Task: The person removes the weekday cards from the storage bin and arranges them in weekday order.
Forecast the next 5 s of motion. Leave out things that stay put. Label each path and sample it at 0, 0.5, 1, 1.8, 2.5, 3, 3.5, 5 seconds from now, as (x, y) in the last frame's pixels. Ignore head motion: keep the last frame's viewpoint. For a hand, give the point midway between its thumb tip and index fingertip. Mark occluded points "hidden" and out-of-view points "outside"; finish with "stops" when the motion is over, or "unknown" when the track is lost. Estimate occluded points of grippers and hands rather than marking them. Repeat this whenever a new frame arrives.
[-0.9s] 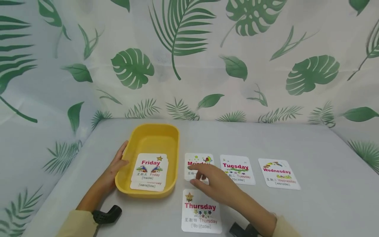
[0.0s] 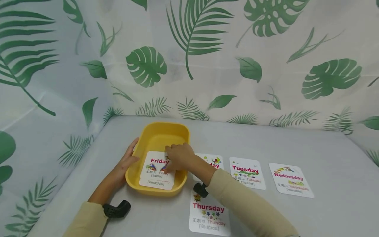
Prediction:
Friday card: (159, 166) (160, 166) (160, 156) (159, 146) (166, 145) (185, 162) (242, 193) (258, 212)
right hand: (172, 160) (171, 159) (167, 152) (173, 141) (182, 139) (202, 154) (252, 179) (265, 202)

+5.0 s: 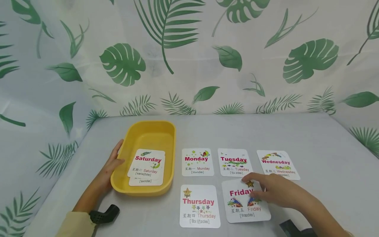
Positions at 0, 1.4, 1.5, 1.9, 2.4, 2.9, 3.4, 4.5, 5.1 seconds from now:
Friday card: (245, 200) (245, 205) (245, 205) (245, 205) (241, 207) stops
Saturday card: (147, 164) (147, 164) (147, 164) (147, 164) (147, 164) (147, 164) (143, 164) (148, 166) (149, 171)
right hand: (252, 190) (256, 193) (256, 192) (256, 193) (230, 168) (170, 153) (168, 159) stops

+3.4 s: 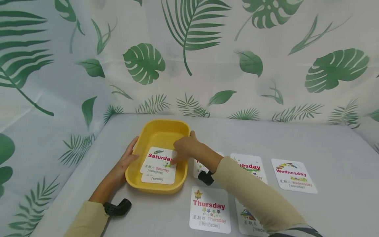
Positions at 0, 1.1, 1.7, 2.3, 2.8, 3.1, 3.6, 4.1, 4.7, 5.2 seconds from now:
Saturday card: (159, 162) (163, 164) (164, 170) (160, 149) (181, 140) (221, 151) (272, 180) (324, 215) (331, 223) (323, 224)
right hand: (181, 159) (181, 159) (181, 160) (176, 142) (199, 127) (238, 134) (287, 160) (323, 192) (339, 201) (331, 207)

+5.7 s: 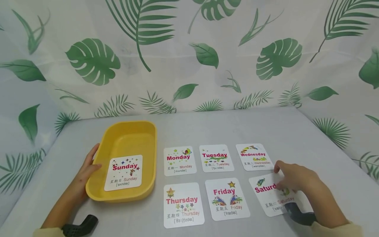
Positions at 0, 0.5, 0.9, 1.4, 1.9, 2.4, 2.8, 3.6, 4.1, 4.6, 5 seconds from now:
Sunday card: (124, 172) (124, 172) (124, 172) (124, 172) (124, 172) (124, 172) (121, 174) (121, 172) (122, 175) (121, 158) (120, 154)
right hand: (281, 179) (281, 181) (282, 182) (281, 183) (262, 173) (179, 154) (141, 165) (139, 166) (135, 165) (132, 148) (130, 146)

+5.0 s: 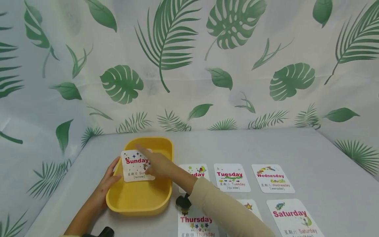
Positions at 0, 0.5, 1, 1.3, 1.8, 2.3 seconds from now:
Sunday card: (139, 165) (140, 155) (152, 155) (186, 191) (217, 225) outside
right hand: (147, 158) (148, 155) (161, 158) (195, 191) unknown

